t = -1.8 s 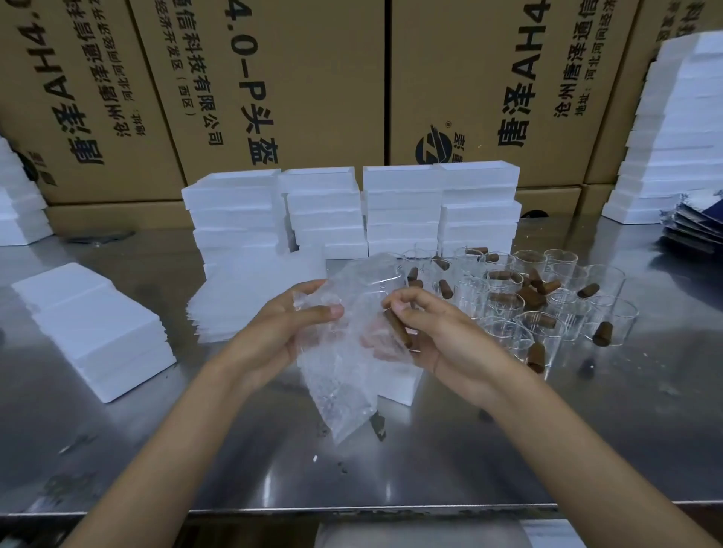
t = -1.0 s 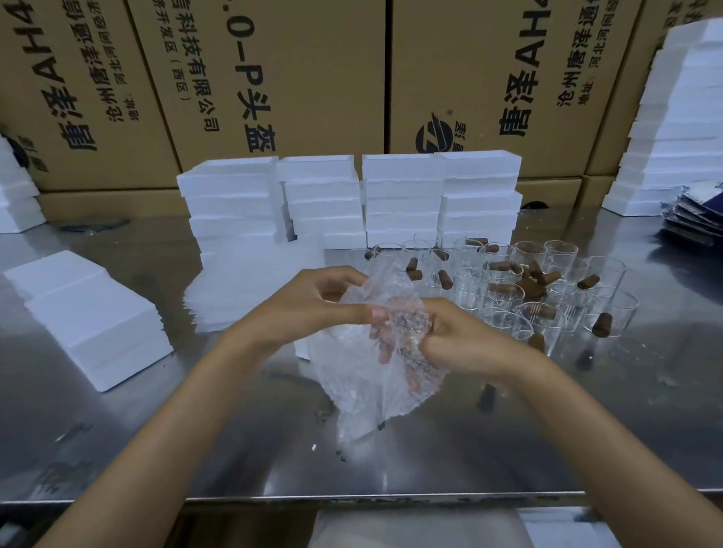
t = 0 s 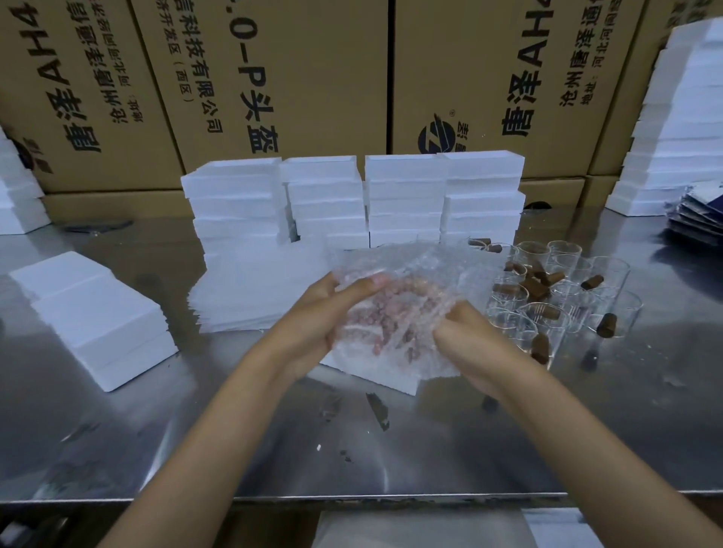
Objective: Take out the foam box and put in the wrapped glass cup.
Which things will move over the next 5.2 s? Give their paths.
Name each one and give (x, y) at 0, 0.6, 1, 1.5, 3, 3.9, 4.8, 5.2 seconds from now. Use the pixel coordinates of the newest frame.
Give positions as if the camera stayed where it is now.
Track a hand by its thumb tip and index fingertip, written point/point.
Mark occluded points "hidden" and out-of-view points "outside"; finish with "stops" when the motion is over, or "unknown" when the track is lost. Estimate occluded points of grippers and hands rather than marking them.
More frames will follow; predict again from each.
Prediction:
bubble wrap sheet: (401, 311) (402, 278) (381, 335) (356, 354) (371, 307) (351, 316) stops
glass cup with wooden handle: (378, 316) (380, 321) (372, 360) (356, 362) (364, 312) (349, 321) stops
white foam box base: (378, 371) (378, 371) (378, 371) (378, 371) (381, 337) (370, 353) stops
white foam box lid: (229, 183) (229, 183) (229, 183) (229, 183) (229, 183) (230, 180) (233, 167) (327, 205)
left hand: (388, 276)/(374, 272) (366, 300)/(371, 291) (378, 392)/(365, 332) (348, 343)/(344, 322) (359, 324)/(343, 290) (258, 196)/(247, 159) (247, 175)/(245, 185) (320, 204)/(317, 213)
right hand: (393, 310)/(374, 300) (405, 316)/(400, 315) (391, 331)/(405, 346) (369, 368)/(372, 369) (413, 317)/(417, 290) (416, 306)/(413, 298) (418, 304)/(415, 303) (424, 301)/(417, 302)

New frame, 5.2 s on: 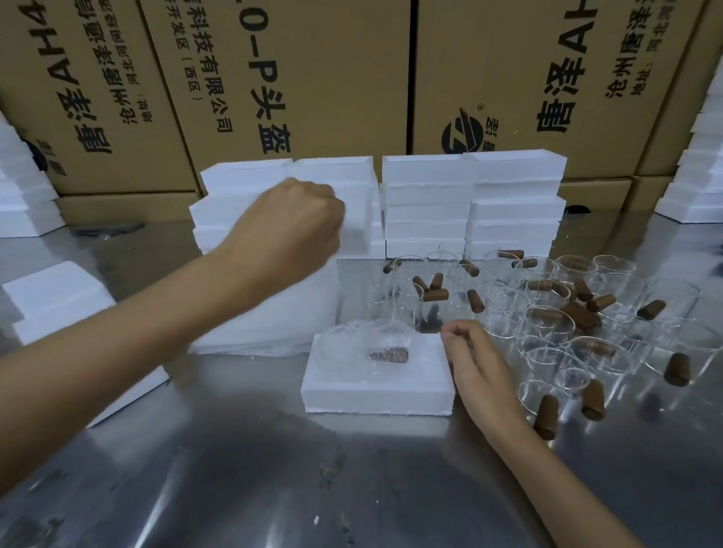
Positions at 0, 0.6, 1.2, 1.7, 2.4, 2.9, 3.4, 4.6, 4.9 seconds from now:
white foam box base: (378, 381) (378, 381) (378, 381) (369, 443) (202, 468) (167, 467) (105, 455) (125, 334) (125, 334)
white foam box lid: (333, 220) (390, 349) (381, 345) (341, 392) (185, 417) (147, 406) (94, 381) (124, 299) (124, 299)
closed white foam box: (85, 356) (85, 356) (85, 356) (85, 356) (85, 356) (101, 339) (133, 294) (159, 248) (159, 248)
closed white foam box: (53, 292) (53, 292) (53, 292) (53, 292) (53, 292) (53, 292) (76, 265) (96, 255) (96, 255)
white foam box base: (224, 210) (224, 210) (224, 210) (224, 210) (224, 210) (224, 210) (224, 210) (224, 210) (242, 208)
left hand: (325, 220)/(322, 229) (413, 387)/(413, 315) (369, 394)/(387, 309) (410, 445)/(386, 331) (230, 395)/(240, 353) (61, 296)/(75, 302) (102, 271)/(105, 291) (260, 229)/(251, 191) (285, 221)/(273, 205)
right hand: (447, 332)/(439, 333) (445, 336)/(430, 304) (447, 330)/(434, 303) (417, 376)/(413, 339) (246, 415)/(256, 365) (209, 462)/(210, 373) (148, 438)/(132, 370) (335, 306)/(321, 292) (388, 312)/(376, 300)

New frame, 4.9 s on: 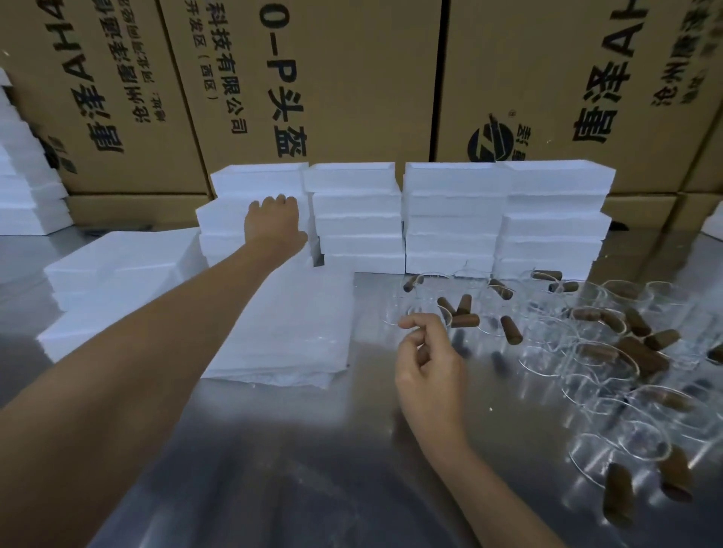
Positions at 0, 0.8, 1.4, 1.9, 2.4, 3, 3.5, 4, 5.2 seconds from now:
white foam box base: (251, 215) (428, 336) (413, 427) stops
glass cup with wooden handle: (432, 319) (432, 319) (432, 319) (430, 332) (438, 305) (388, 309) (414, 264) (389, 280) (418, 316)
bubble wrap sheet: hidden hidden (264, 320) (266, 314) (275, 312) (347, 285) (403, 264) (408, 309) (440, 291)
left hand: (298, 230)/(285, 213) (349, 308)/(363, 297) (310, 283)/(312, 275) (320, 302)/(311, 313) (319, 285)/(325, 295) (354, 263)/(363, 268) (383, 274)/(392, 269) (373, 279)/(361, 256) (434, 342)/(407, 293)
right hand: (413, 344)/(399, 328) (493, 358)/(509, 326) (489, 342)/(474, 309) (449, 337)/(453, 337) (470, 308)/(468, 308) (423, 317)/(417, 318) (438, 303)/(418, 299) (405, 319)/(384, 324) (455, 286)/(470, 313)

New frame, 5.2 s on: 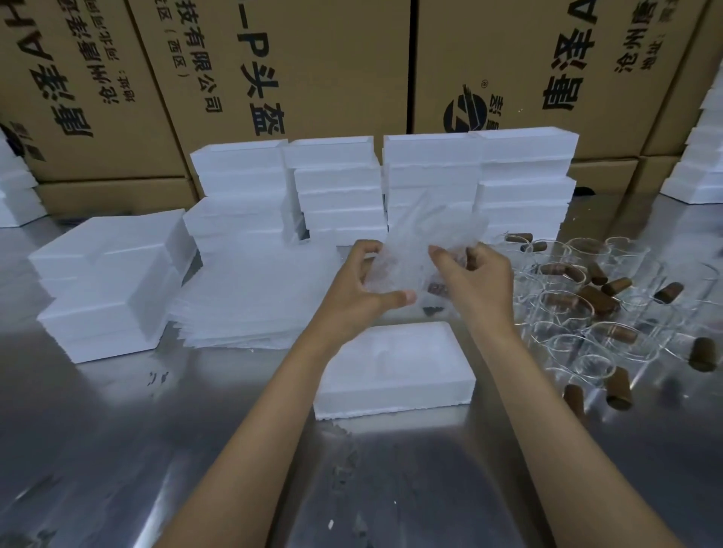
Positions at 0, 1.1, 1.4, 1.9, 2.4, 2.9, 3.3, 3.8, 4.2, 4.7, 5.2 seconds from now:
white foam box base: (395, 369) (395, 369) (395, 369) (395, 369) (403, 360) (408, 356) stops
glass cup with wooden handle: (401, 275) (399, 301) (398, 288) (380, 324) (382, 325) (381, 323) (381, 323) (381, 323) hidden hidden hidden
bubble wrap sheet: (420, 251) (402, 299) (403, 285) (388, 325) (391, 326) (385, 319) (385, 319) (385, 319) hidden hidden hidden
white foam box lid: (235, 216) (235, 216) (235, 216) (235, 216) (235, 216) (235, 216) (236, 217) (279, 185) (374, 252) (419, 308) (416, 321)
left hand: (416, 297)/(390, 255) (417, 310)/(398, 321) (419, 292)/(398, 280) (398, 346)/(380, 308) (395, 337)/(387, 294) (329, 211)/(316, 181) (283, 235)/(253, 204) (291, 198)/(274, 162) (430, 292)/(439, 239) (391, 284)/(387, 257) (384, 305)/(381, 279)
right hand: (433, 246)/(448, 269) (428, 291)/(418, 295) (436, 274)/(424, 268) (403, 312)/(400, 310) (407, 318)/(403, 317) (450, 275)/(437, 283) (451, 275)/(437, 283) (407, 283)/(414, 279) (478, 216)/(444, 228) (457, 287)/(447, 285) (447, 292)/(432, 286)

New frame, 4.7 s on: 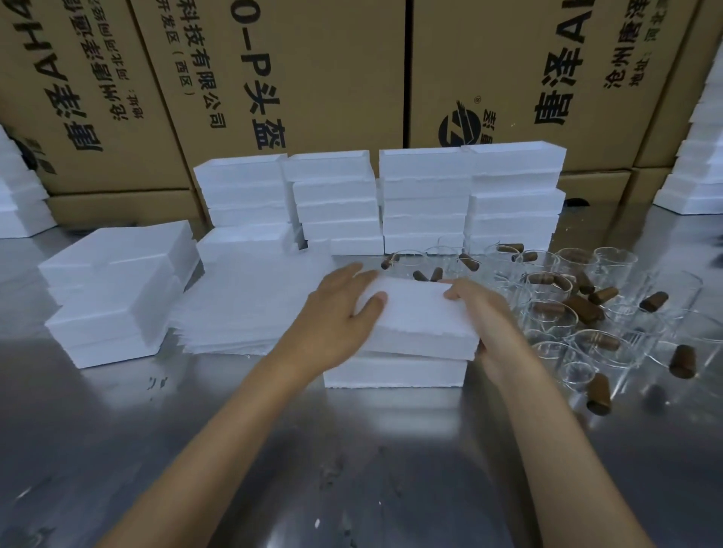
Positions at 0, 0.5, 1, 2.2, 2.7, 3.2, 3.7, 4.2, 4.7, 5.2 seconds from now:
white foam box base: (395, 371) (395, 371) (287, 415) (119, 342) (104, 338) stops
white foam box lid: (407, 316) (403, 329) (320, 364) (106, 309) (106, 300) stops
white foam box base: (244, 242) (244, 242) (244, 242) (244, 242) (244, 242) (252, 225) (379, 284) (384, 341) stops
glass cup with wooden handle: (407, 266) (407, 266) (407, 266) (407, 266) (407, 266) (407, 266) (407, 266) (407, 266) (399, 277) (355, 223)
left hand: (380, 293)/(377, 266) (374, 313)/(372, 288) (429, 404)/(394, 345) (102, 358)/(123, 304) (222, 238)/(235, 226) (257, 238)/(260, 225) (406, 303)/(426, 278) (350, 260)/(358, 259) (301, 281)/(305, 284) (313, 267)/(326, 275)
right hand: (445, 296)/(435, 294) (434, 300)/(420, 295) (394, 333)/(387, 343) (340, 352)/(318, 363) (395, 318)/(382, 329) (392, 316)/(381, 326) (473, 302)/(461, 297) (455, 270)/(447, 272) (421, 272)/(437, 277) (394, 247)/(383, 256)

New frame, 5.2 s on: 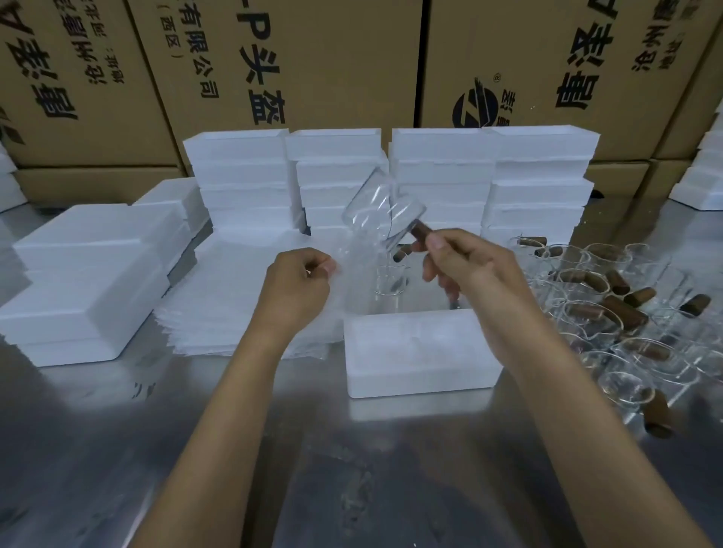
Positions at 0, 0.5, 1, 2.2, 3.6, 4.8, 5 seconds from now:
glass cup with wooden handle: (383, 210) (386, 281) (393, 256) (368, 264) (376, 261) (430, 278) (446, 302)
bubble wrap sheet: (271, 282) (337, 256) (372, 252) (375, 269) (403, 261) (470, 238) (492, 265)
left hand: (325, 259)/(340, 268) (365, 248)/(382, 252) (355, 227)/(347, 185) (365, 238)/(366, 231) (384, 225)/(396, 244) (445, 284)/(421, 242) (460, 306)/(455, 278)
right hand: (428, 239)/(413, 250) (421, 278)/(423, 298) (439, 274)/(434, 292) (419, 282)/(407, 279) (405, 298)/(403, 308) (466, 251)/(460, 257) (482, 281)/(481, 290)

